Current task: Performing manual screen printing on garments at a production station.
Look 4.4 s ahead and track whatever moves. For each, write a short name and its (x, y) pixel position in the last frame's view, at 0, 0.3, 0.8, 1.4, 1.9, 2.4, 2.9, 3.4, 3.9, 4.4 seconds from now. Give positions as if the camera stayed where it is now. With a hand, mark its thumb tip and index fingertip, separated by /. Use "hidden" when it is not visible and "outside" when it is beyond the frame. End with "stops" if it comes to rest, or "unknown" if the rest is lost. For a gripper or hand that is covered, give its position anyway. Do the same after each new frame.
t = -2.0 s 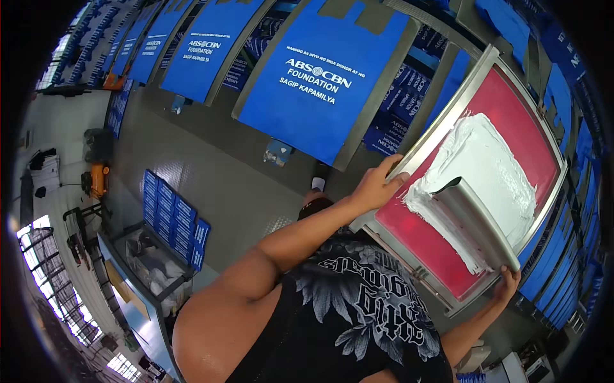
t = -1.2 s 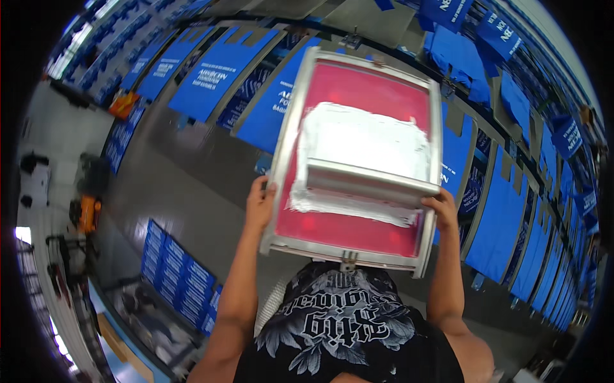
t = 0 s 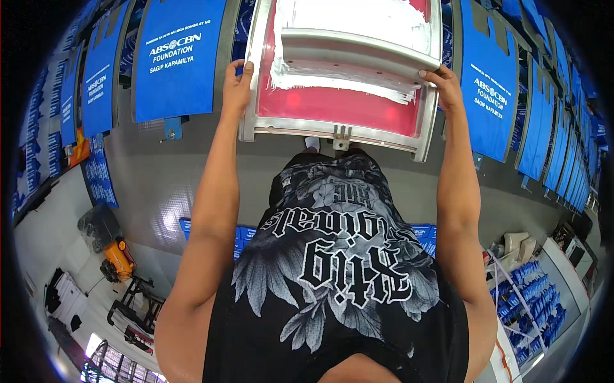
metal-handled squeegee: (357, 52) (362, 57) (353, 85) (350, 38) (357, 21) (355, 39) (352, 68) outside outside (352, 90)
left hand: (253, 63)/(245, 63) (255, 64)/(249, 64) (276, 73)/(260, 55) (297, 46)/(304, 27) (304, 23)/(302, 15) (306, 40)/(303, 30) (300, 62)/(304, 54) (318, 27)/(298, 17) (347, 152)/(342, 166) (346, 142)/(338, 158)
right hand: (422, 72)/(422, 63) (423, 75)/(423, 65) (421, 101)/(420, 86) (406, 57)/(398, 46) (412, 42)/(401, 28) (413, 60)/(402, 45) (410, 83)/(400, 70) (429, 1)/outside outside (392, 103)/(387, 83)

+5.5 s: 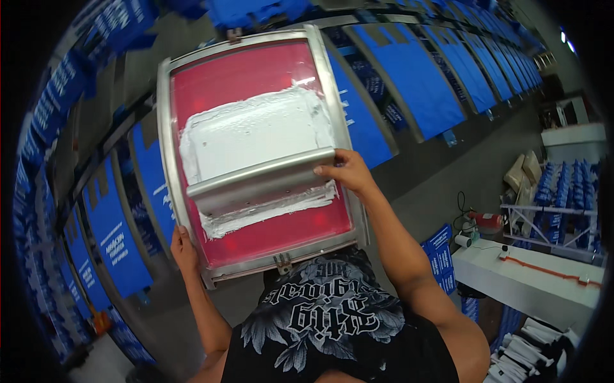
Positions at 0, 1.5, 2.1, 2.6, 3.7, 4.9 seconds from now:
aluminum printing screen with red mesh: (257, 148) (271, 148) stops
metal-handled squeegee: (264, 180) (282, 159) (287, 161) (294, 180) (303, 200) (299, 191)
left hand: (182, 227)/(184, 222) (229, 214)/(224, 212) (234, 210)/(224, 209) (258, 198)/(255, 188) (268, 220)/(265, 208) (264, 210)/(263, 202)
right hand: (318, 172)/(321, 163) (324, 144)/(323, 134) (325, 145)/(325, 136) (339, 160)/(327, 156) (345, 179)/(332, 172) (342, 171)/(327, 164)

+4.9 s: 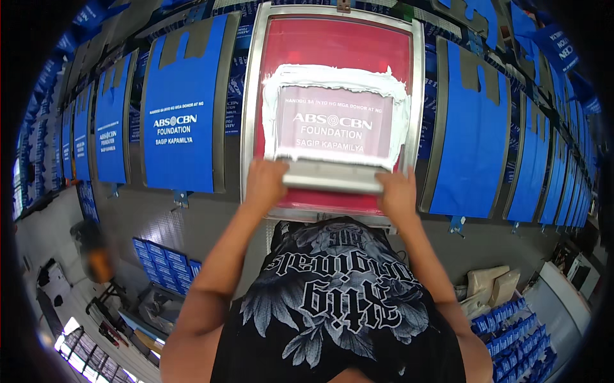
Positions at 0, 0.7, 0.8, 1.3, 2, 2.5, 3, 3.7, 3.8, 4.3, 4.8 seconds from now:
aluminum printing screen with red mesh: (334, 113) (328, 110) (329, 108) (332, 110) (327, 122) (442, 151) (387, 125) (332, 124) (329, 129) (330, 123) (334, 114)
metal-handled squeegee: (333, 176) (332, 62) (330, 60) (329, 184) (332, 147) (461, 186) (404, 164) (341, 129) (339, 132) (340, 157) (336, 97)
left hand: (281, 173)/(286, 164) (319, 224)/(310, 227) (325, 227)/(321, 235) (330, 228)/(328, 241) (241, 176)/(236, 174) (346, 195)/(338, 178) (289, 182)/(283, 170) (241, 161)/(240, 153) (240, 161)/(239, 153) (249, 165)/(236, 153) (284, 110)/(284, 97)
right hand: (389, 186)/(379, 168) (392, 72)/(379, 56) (383, 70)/(370, 52) (366, 194)/(353, 177) (389, 162)/(390, 150) (501, 222)/(506, 207) (453, 188)/(457, 174) (399, 144)/(402, 133) (394, 147)/(398, 135) (397, 172)/(401, 155) (398, 113)/(390, 100)

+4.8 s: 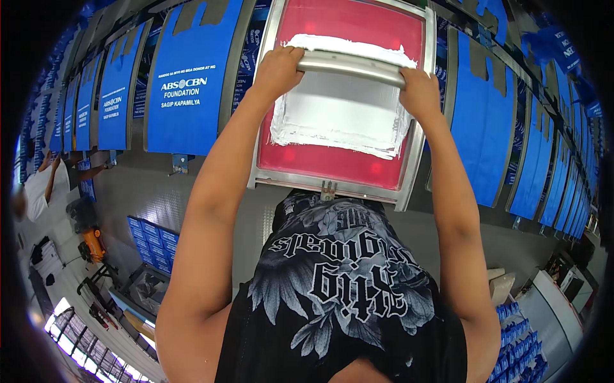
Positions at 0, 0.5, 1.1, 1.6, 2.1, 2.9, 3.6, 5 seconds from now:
aluminum printing screen with red mesh: (345, 92) (345, 92) (345, 92) (345, 92) (345, 92) (344, 86) (336, 90) (466, 140)
metal-handled squeegee: (349, 69) (344, 128) (348, 90) (344, 126) (354, 35) (337, 158) (332, 110) (471, 148)
left hand: (297, 78)/(299, 65) (293, 131)/(297, 115) (299, 90)/(301, 77) (290, 127)/(297, 115) (306, 114)/(294, 113) (333, 197)/(332, 211) (236, 126)/(230, 123) (413, 143)/(399, 134)
right hand: (408, 90)/(401, 77) (401, 145)/(393, 126) (404, 109)/(396, 93) (399, 145)/(391, 127) (419, 53)/(407, 41) (374, 169)/(363, 151) (386, 124)/(386, 115) (503, 164)/(502, 156)

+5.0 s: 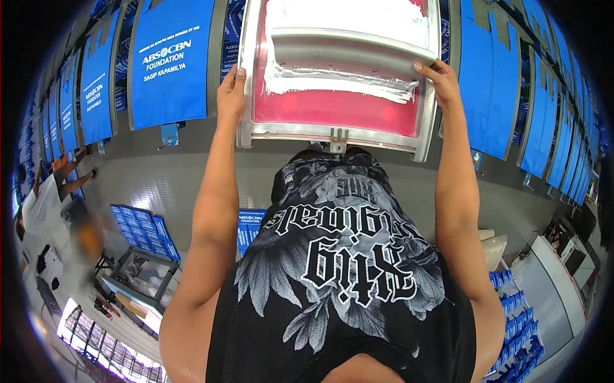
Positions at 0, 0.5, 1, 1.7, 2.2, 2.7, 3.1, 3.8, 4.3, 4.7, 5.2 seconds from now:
aluminum printing screen with red mesh: (343, 46) (344, 32) (344, 32) (344, 32) (344, 32) (344, 32) (338, 32) (344, 30) (345, 32) (390, 46) (471, 82)
metal-handled squeegee: (351, 54) (347, 86) (346, 16) (348, 72) (347, 51) outside outside (347, 107) (349, 53) (405, 69) (484, 103)
left hand: (242, 69)/(239, 66) (276, 84)/(261, 58) (291, 34)/(295, 16) (285, 71)/(288, 58) (290, 53)/(292, 42) outside (334, 143)/(321, 152) (347, 147)/(342, 164) (254, 85)/(247, 88) (285, 80)/(279, 80) (422, 97)/(409, 92)
right hand: (416, 65)/(416, 58) (418, 97)/(415, 82) (406, 38)/(397, 26) (418, 85)/(404, 68) (417, 72)/(405, 57) (410, 10)/outside outside (385, 116)/(375, 100) (404, 72)/(403, 61) (466, 88)/(462, 79) (517, 123)/(515, 112)

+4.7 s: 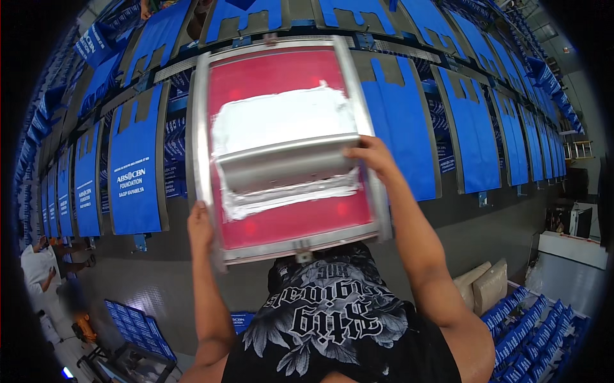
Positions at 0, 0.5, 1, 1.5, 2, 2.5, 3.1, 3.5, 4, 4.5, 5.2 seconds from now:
aluminum printing screen with red mesh: (283, 146) (379, 140) (375, 147) (374, 137) stops
metal-handled squeegee: (288, 164) (392, 155) (386, 149) (394, 178) (385, 138) (384, 114) (385, 122) (384, 116) (384, 125) (369, 92) (404, 191)
left hand: (202, 201)/(203, 200) (317, 181)/(310, 181) (314, 171)/(306, 173) (369, 186)/(361, 165) (351, 152)/(353, 137) (356, 126)/(348, 116) (351, 133)/(344, 122) (350, 125)/(346, 115) (348, 134)/(346, 121) (387, 219)/(378, 230) (401, 226)/(401, 237)
right hand: (348, 154)/(347, 146) (435, 152)/(431, 143) (429, 147)/(425, 140) (440, 175)/(435, 164) (423, 142)/(416, 134) (423, 122)/(414, 115) (425, 130)/(415, 122) (422, 124)/(413, 116) (423, 131)/(412, 122) (416, 97)/(405, 86) (430, 189)/(420, 179)

